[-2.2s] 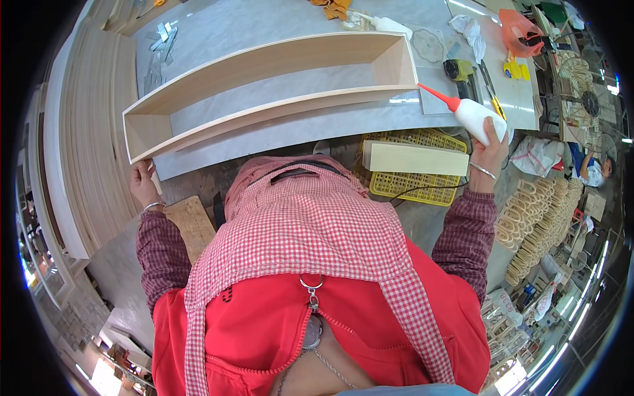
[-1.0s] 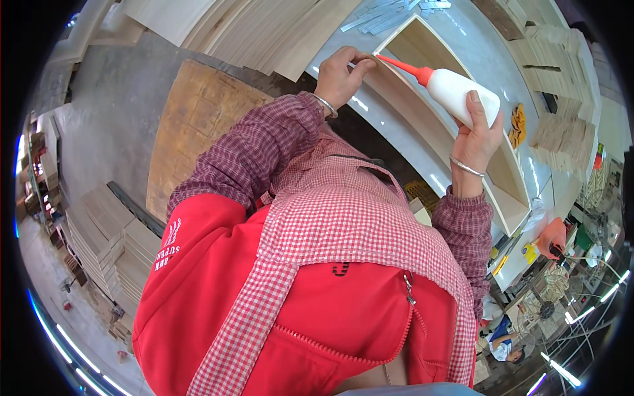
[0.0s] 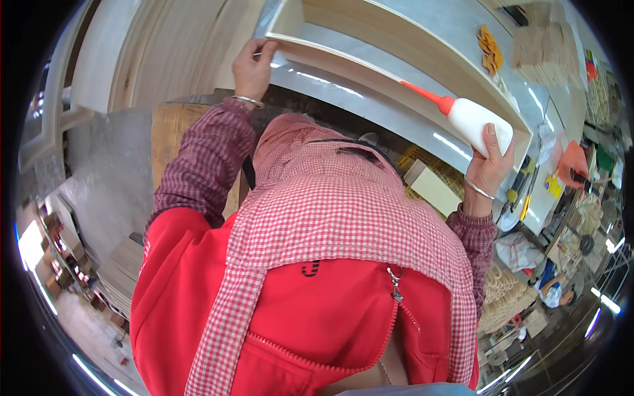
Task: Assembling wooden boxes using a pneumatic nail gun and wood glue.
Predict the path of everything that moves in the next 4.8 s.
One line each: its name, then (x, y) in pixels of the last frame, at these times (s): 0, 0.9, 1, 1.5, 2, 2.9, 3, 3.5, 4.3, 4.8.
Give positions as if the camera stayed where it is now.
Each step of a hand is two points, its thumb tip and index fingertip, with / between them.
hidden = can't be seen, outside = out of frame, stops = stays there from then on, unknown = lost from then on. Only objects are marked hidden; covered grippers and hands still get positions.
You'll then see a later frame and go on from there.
white glue bottle with red nozzle: (477, 124) (516, 196) (518, 202) (524, 213) (525, 170) (528, 146) stops
long thin plywood panel: (436, 190) (436, 190) (436, 190) (436, 190) (436, 190) (436, 190) (436, 190) (436, 190) (449, 200) (460, 195)
left hand: (274, 46)/(272, 45) (254, 45)/(257, 47) (251, 44)/(255, 47) (247, 45)/(250, 46) (233, 50)/(237, 50) (251, 58)/(252, 46) (260, 61)/(260, 47) (305, 133)/(305, 126) (358, 162)/(355, 157) (480, 203)/(474, 196)
right hand: (490, 127)/(498, 122) (516, 199)/(519, 199) (518, 204)/(520, 204) (524, 218)/(524, 218) (525, 180)/(517, 172) (479, 161)/(470, 154) (470, 159)/(461, 154) (411, 196)/(409, 197) (418, 194)/(416, 196) (456, 220)/(455, 217)

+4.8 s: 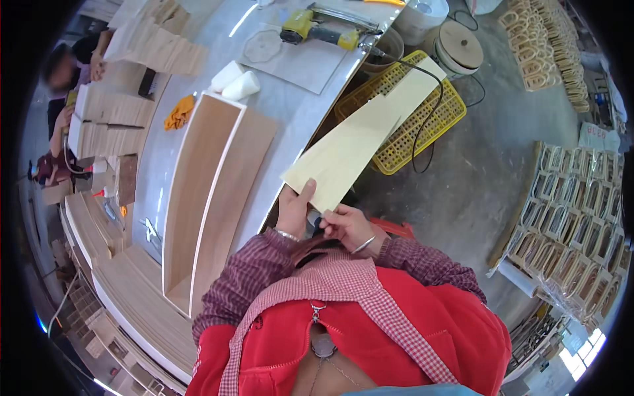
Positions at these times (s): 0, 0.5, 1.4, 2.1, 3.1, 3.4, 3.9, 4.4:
long thin plywood panel: (345, 150) (290, 174) (195, 195) (205, 196) (223, 172) (224, 185) (228, 172) (204, 191)
left hand: (307, 182)/(310, 175) (168, 271)/(166, 258) (166, 318)/(164, 312) (169, 306)/(167, 302) (178, 284)/(183, 285) (174, 291)/(172, 289) (218, 171)/(180, 141) (237, 160)/(201, 117)
right hand: (329, 213)/(326, 213) (421, 110)/(427, 97) (247, 83)/(242, 79) (259, 88)/(255, 83) (283, 60)/(280, 55) (265, 80)/(262, 76) (275, 104)/(266, 98) (259, 114)/(245, 109)

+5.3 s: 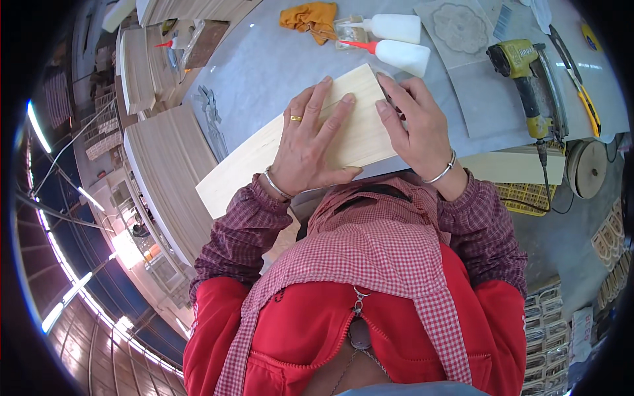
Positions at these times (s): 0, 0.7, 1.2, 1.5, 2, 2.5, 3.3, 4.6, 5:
long thin plywood panel: (282, 139) (282, 141) (284, 140) (284, 140) (296, 143) (279, 145) (302, 139) (273, 168) (273, 164)
left hand: (360, 167)/(358, 100) (360, 169)/(356, 99) (366, 166)/(365, 95) (365, 166)/(367, 96) (265, 142)/(242, 121) (222, 185)/(222, 180) (214, 186)/(208, 183) (367, 168)/(359, 108) (374, 160)/(359, 100)
right hand: (383, 107)/(381, 82) (379, 106)/(375, 75) (379, 104)/(371, 74) (381, 104)/(371, 74) (413, 87)/(406, 62) (448, 63)/(446, 43) (403, 94)/(403, 68) (386, 121)/(378, 87) (396, 110)/(386, 80)

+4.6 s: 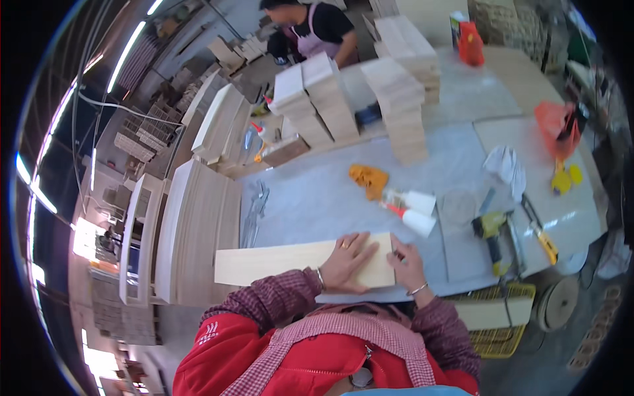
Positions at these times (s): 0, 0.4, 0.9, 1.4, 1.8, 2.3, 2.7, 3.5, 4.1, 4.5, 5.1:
long thin plywood panel: (302, 261) (299, 261) (297, 261) (304, 260) (312, 260) (311, 261) (309, 261) (310, 258) (309, 256) (309, 258) (325, 241)
yellow pneumatic nail gun: (493, 238) (493, 238) (494, 230) (500, 226) (488, 223) (413, 214) (418, 219) (424, 228) (426, 242) (422, 247) (450, 247)
left hand: (367, 286)/(377, 243) (374, 281)/(379, 238) (379, 282)/(381, 238) (377, 283)/(381, 237) (376, 284)/(383, 238) (377, 281)/(385, 237) (376, 282)/(383, 237) (374, 279)/(380, 234) (374, 277)/(378, 231) (374, 278)/(377, 232) (386, 256)/(388, 217)
right hand: (389, 258)/(391, 235) (397, 253)/(397, 233) (497, 252)/(504, 231) (502, 242)/(510, 225) (492, 245)/(496, 237) (435, 234)/(439, 223) (441, 238)/(441, 223) (445, 245)/(443, 233) (449, 261)/(448, 248) (446, 263)/(444, 249) (458, 279)/(462, 261)

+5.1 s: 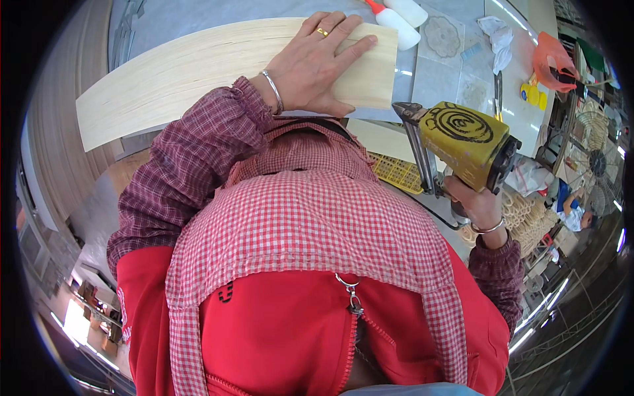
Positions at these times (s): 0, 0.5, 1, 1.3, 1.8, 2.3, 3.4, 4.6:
long thin plywood panel: (236, 61) (249, 52) (236, 58) (236, 60) (227, 63) (255, 50) (280, 53) (267, 74)
yellow pneumatic nail gun: (464, 148) (464, 148) (453, 142) (460, 153) (448, 152) (451, 152) (428, 154) (430, 152)
left hand: (347, 98)/(376, 41) (366, 88)/(387, 33) (361, 98)/(383, 44) (277, 93)/(293, 34) (259, 91)/(274, 34) (261, 90)/(275, 31) (290, 82)/(310, 28) (294, 105)/(312, 56)
right hand: (447, 182)/(457, 158) (447, 182)/(454, 158) (448, 172)/(451, 156) (446, 175)/(447, 166) (434, 177)/(437, 172) (430, 172)/(430, 178) (403, 175)/(406, 172) (404, 169)/(408, 174)

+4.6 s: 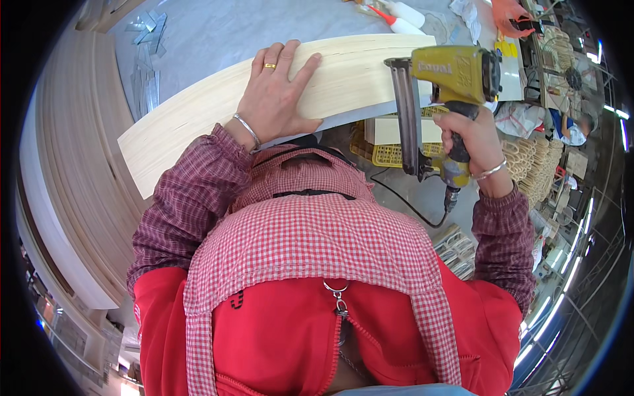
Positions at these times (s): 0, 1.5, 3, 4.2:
long thin plywood panel: (282, 87) (269, 129) (345, 57) (357, 51)
yellow pneumatic nail gun: (454, 91) (451, 86) (442, 113) (446, 108)
left hand: (315, 113)/(319, 56) (240, 169)/(231, 108) (314, 95)/(315, 34) (326, 95)/(321, 33)
right hand: (442, 118)/(446, 122) (450, 110)/(447, 105) (436, 144)/(437, 132) (441, 142)/(438, 132)

